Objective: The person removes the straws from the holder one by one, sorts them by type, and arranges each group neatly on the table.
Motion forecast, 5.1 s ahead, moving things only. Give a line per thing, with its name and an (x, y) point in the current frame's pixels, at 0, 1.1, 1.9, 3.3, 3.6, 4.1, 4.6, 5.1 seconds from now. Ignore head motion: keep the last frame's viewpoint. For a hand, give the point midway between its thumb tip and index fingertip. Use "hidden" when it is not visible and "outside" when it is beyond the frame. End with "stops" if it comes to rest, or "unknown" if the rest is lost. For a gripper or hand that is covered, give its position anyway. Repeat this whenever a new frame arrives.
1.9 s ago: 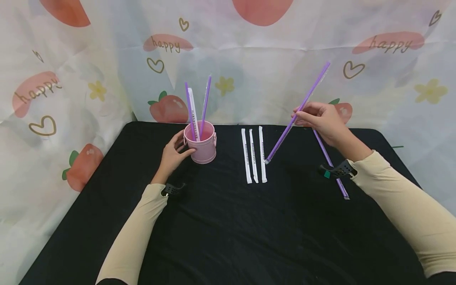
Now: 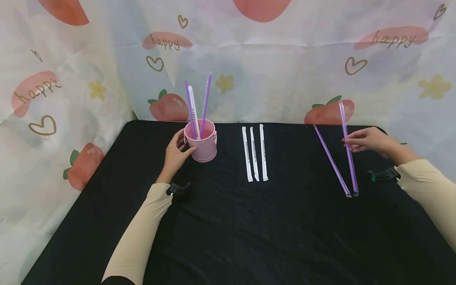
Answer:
purple wrapped straw: (348, 148) (340, 158) stops
right hand: (349, 143) (342, 151) (342, 151) (352, 114) (331, 105) (292, 101) (264, 102) (242, 102)

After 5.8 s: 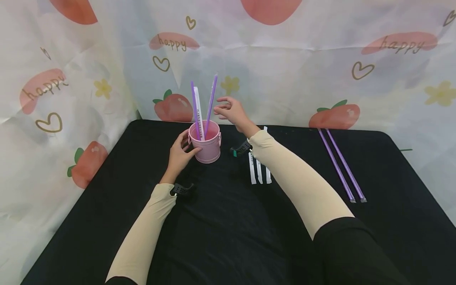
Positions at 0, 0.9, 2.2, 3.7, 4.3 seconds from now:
purple wrapped straw: (210, 108) (212, 109) (216, 96) (226, 82) (241, 105)
right hand: (224, 105) (216, 110) (220, 98) (230, 80) (244, 102)

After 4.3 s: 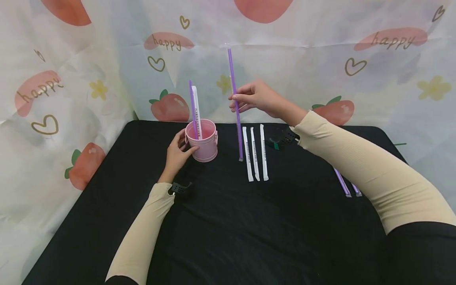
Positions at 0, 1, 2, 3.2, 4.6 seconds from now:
purple wrapped straw: (236, 104) (299, 127) (331, 144) (323, 156) (321, 159)
right hand: (239, 101) (299, 122) (332, 136) (323, 145) (323, 149)

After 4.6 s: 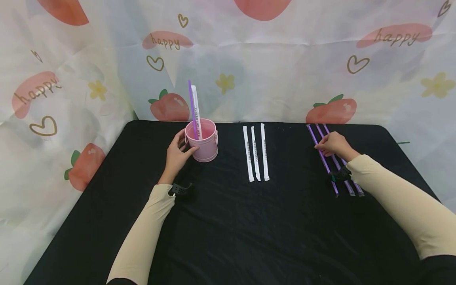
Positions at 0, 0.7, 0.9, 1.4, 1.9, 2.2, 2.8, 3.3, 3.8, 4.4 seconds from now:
right hand: (324, 149) (329, 146) (332, 145) (333, 140) (323, 126) (310, 119) (282, 107) (261, 106) (242, 103) (217, 107)

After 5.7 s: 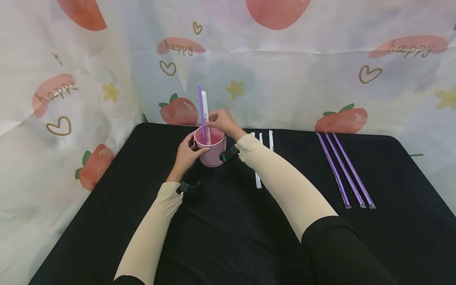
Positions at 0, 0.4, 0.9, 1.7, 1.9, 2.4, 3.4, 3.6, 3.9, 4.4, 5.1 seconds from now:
white paper-wrapped straw: (207, 120) (209, 118) (215, 111) (220, 97) (220, 94) (226, 85) (271, 118) (280, 127) (288, 136) (289, 144) (286, 148)
right hand: (214, 124) (216, 121) (220, 114) (225, 94) (226, 90) (231, 82) (274, 113) (282, 121) (290, 131) (292, 138) (290, 140)

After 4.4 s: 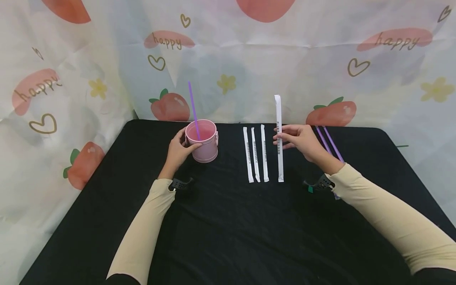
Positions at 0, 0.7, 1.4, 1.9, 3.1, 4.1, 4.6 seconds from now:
white paper-wrapped straw: (279, 139) (277, 142) (276, 147) (275, 151) stops
right hand: (282, 133) (281, 135) (282, 138) (282, 142) (284, 147) (284, 129) (263, 112)

